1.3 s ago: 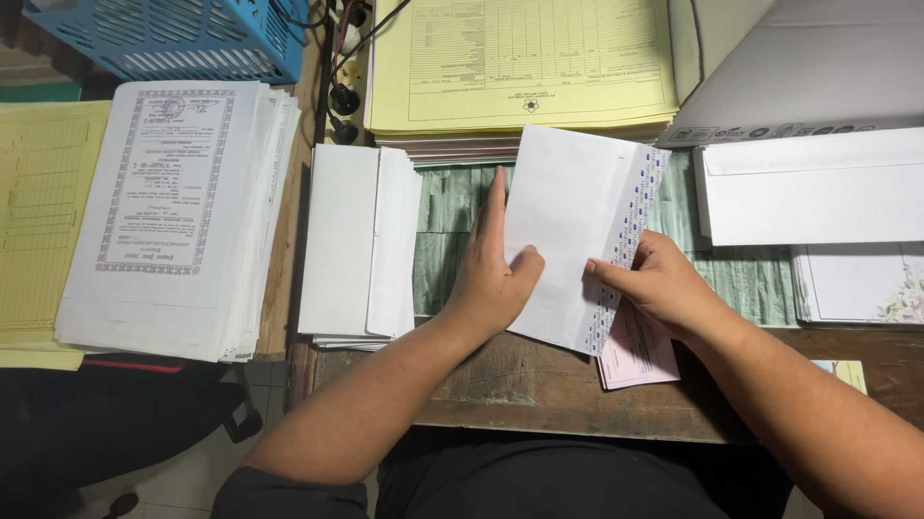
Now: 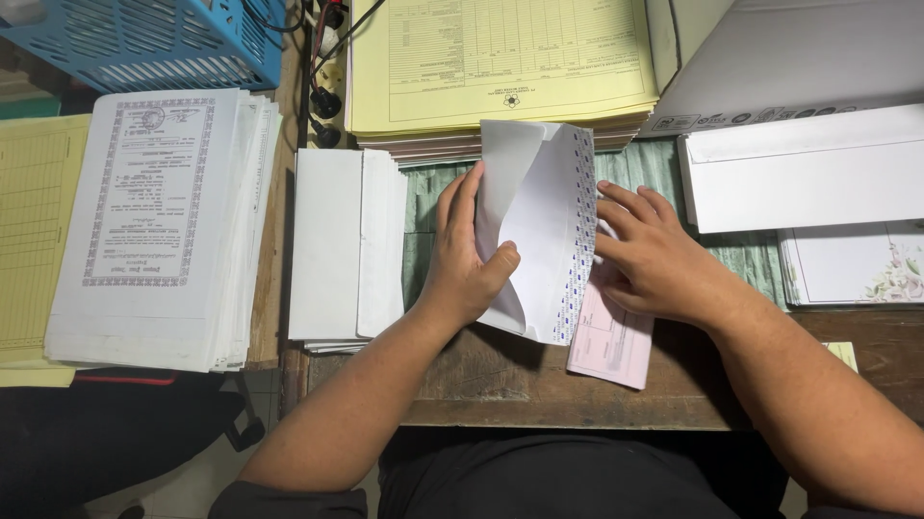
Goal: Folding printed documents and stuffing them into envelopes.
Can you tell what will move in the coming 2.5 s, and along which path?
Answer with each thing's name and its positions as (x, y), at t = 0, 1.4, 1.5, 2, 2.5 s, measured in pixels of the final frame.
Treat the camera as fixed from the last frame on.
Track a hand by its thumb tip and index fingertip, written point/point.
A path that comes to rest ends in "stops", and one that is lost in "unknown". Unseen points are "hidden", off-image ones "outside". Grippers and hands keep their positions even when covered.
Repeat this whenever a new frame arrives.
white envelope with patterned flap: (534, 231) (517, 214) stops
pink printed slips: (616, 314) (676, 199) (672, 190) (631, 214) (632, 214)
left hand: (510, 255)/(481, 167) (532, 241)/(447, 161) (533, 241)/(447, 160) (543, 247)/(449, 157) (545, 251)/(448, 163)
right hand: (608, 285)/(583, 249) (668, 220)/(629, 189) (641, 224)/(628, 200) (598, 247)/(604, 240) (611, 264)/(627, 260)

